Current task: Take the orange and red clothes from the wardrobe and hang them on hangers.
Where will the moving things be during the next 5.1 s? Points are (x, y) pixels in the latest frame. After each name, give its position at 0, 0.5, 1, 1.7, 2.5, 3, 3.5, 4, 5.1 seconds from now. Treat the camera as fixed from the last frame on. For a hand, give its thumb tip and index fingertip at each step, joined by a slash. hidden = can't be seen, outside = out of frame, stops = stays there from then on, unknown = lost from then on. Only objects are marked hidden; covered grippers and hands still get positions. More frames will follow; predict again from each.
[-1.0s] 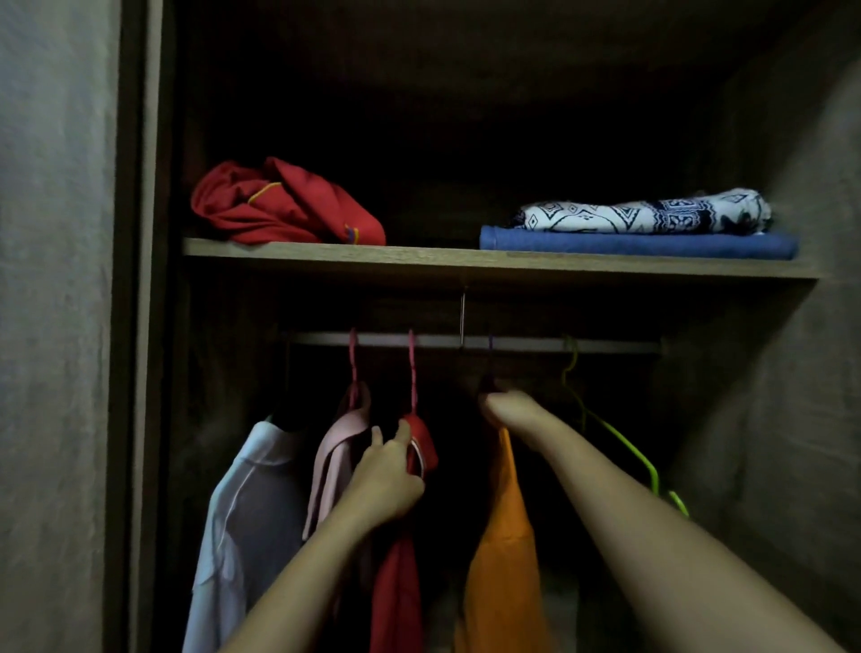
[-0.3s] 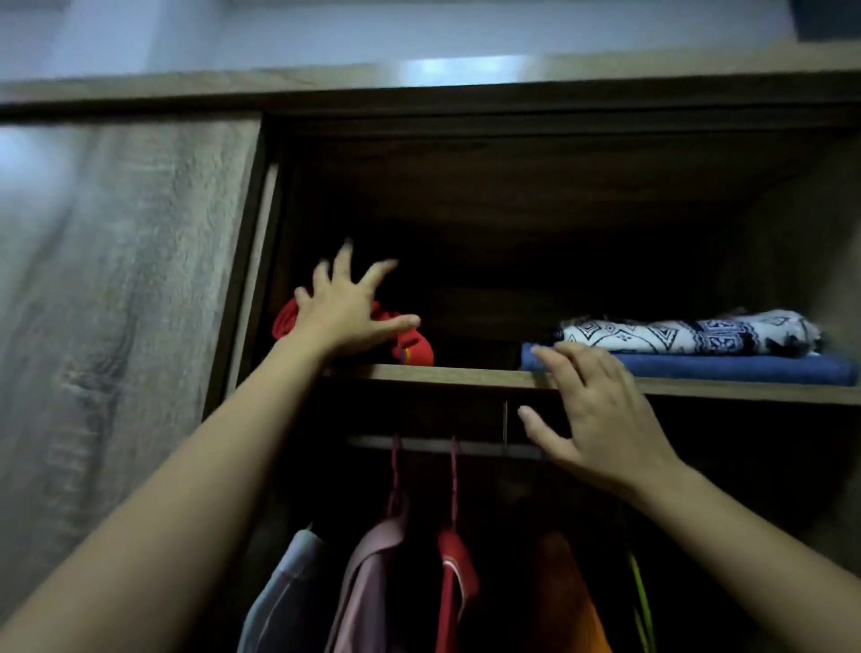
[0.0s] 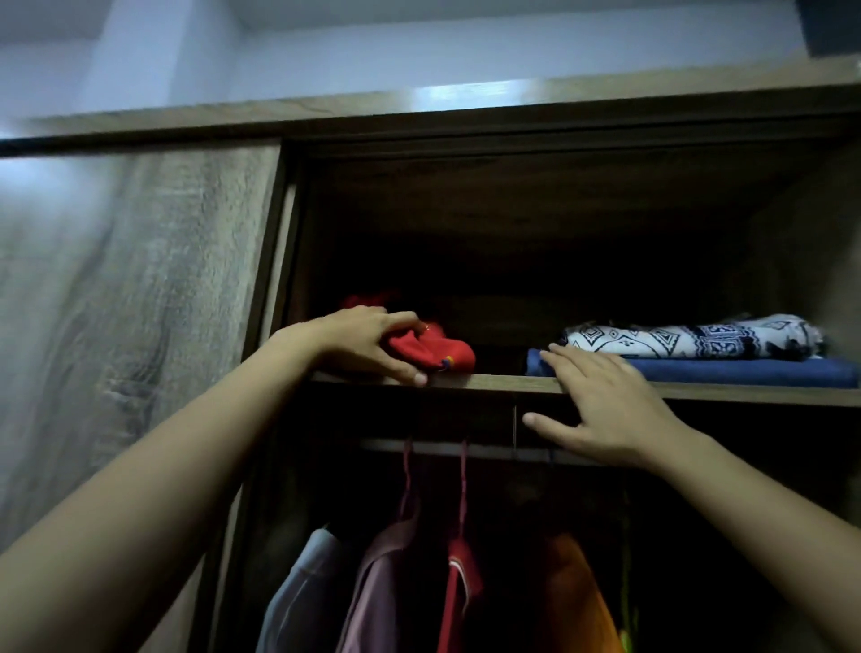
red polo shirt with yellow trim: (420, 345) (560, 552) outside outside outside outside outside outside outside
lime green plastic hanger: (626, 586) (626, 586) (626, 586) (626, 586) (626, 586) (624, 518) (615, 639) outside outside
left hand: (422, 377)/(424, 335) (472, 492)/(477, 456) outside outside (646, 571)/(622, 532) (634, 548)/(622, 542) outside outside outside
right hand: (526, 418)/(538, 346) (541, 470)/(505, 386) outside outside outside outside outside/(802, 620) outside outside

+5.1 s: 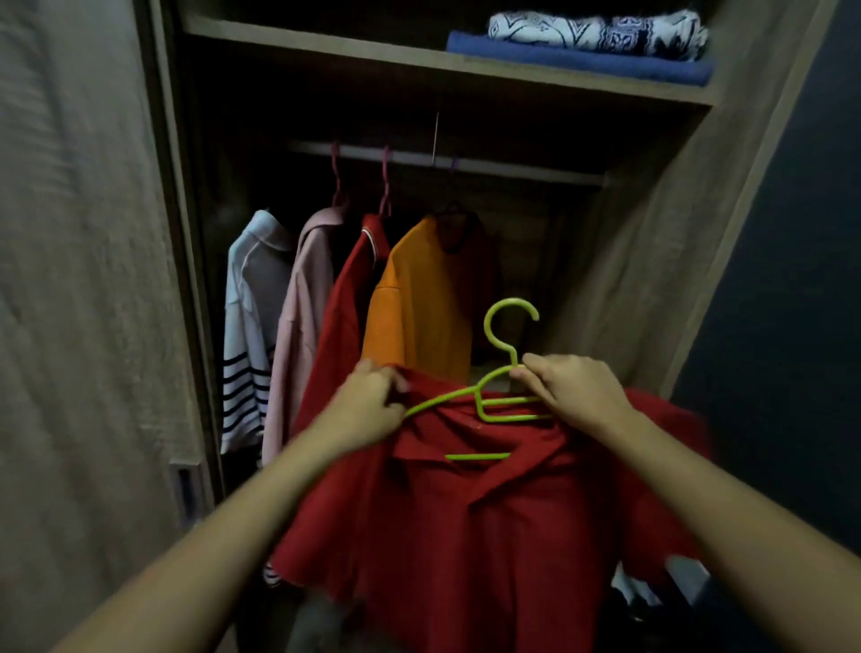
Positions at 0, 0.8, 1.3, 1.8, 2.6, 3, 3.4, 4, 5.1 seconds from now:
red polo shirt with yellow trim: (484, 518) (455, 487) (472, 428) (517, 368) (489, 384) (488, 385) (488, 385) (488, 385) hidden
lime green plastic hanger: (509, 397) (494, 336) (548, 278) (534, 202) (522, 205) (517, 212) (517, 212) hidden hidden
orange shirt on a dark hanger: (420, 310) (420, 310) (420, 310) (447, 322) (426, 361) (414, 367) (414, 367) (414, 367) hidden
wooden sliding wardrobe door: (81, 350) (81, 350) (81, 350) (81, 350) (81, 350) (81, 350) (81, 350) outside (391, 384)
left hand: (413, 415)/(425, 389) (392, 339)/(399, 336) (466, 263)/(436, 239) (450, 271)/(464, 253) (451, 259)/(434, 223) (366, 374)/(356, 341) (218, 420)/(213, 387) (153, 403)/(178, 353) (505, 417)/(528, 382)
right hand: (513, 368)/(533, 374) (530, 322)/(542, 308) (481, 303)/(501, 293) (508, 233)/(511, 223) (511, 241)/(529, 216) (441, 431)/(437, 390) (291, 592)/(284, 543) (163, 518)/(154, 491) (502, 553)/(482, 519)

